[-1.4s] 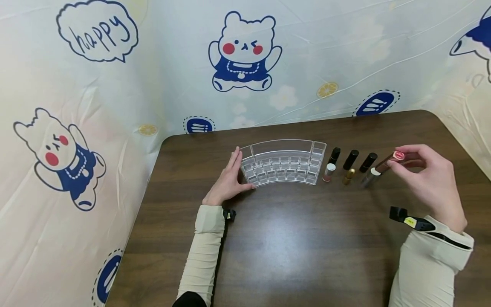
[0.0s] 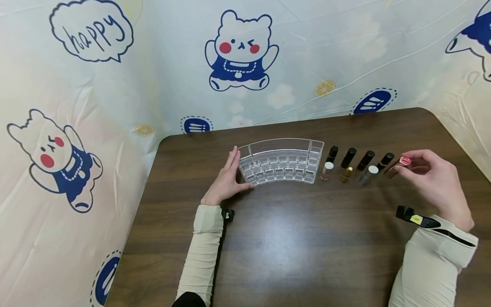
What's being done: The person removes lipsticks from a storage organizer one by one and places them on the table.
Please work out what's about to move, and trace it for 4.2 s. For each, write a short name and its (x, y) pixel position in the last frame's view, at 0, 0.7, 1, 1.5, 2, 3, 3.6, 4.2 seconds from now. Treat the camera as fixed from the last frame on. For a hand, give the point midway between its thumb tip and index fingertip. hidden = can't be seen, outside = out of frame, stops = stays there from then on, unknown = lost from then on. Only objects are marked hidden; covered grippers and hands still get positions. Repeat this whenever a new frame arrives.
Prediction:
brown lipstick with pink end label: (396, 168) (392, 172) (391, 174) (388, 176) (387, 178) stops
right hand: (395, 163) (390, 167) (389, 169) (386, 171) (385, 173) (382, 176) stops

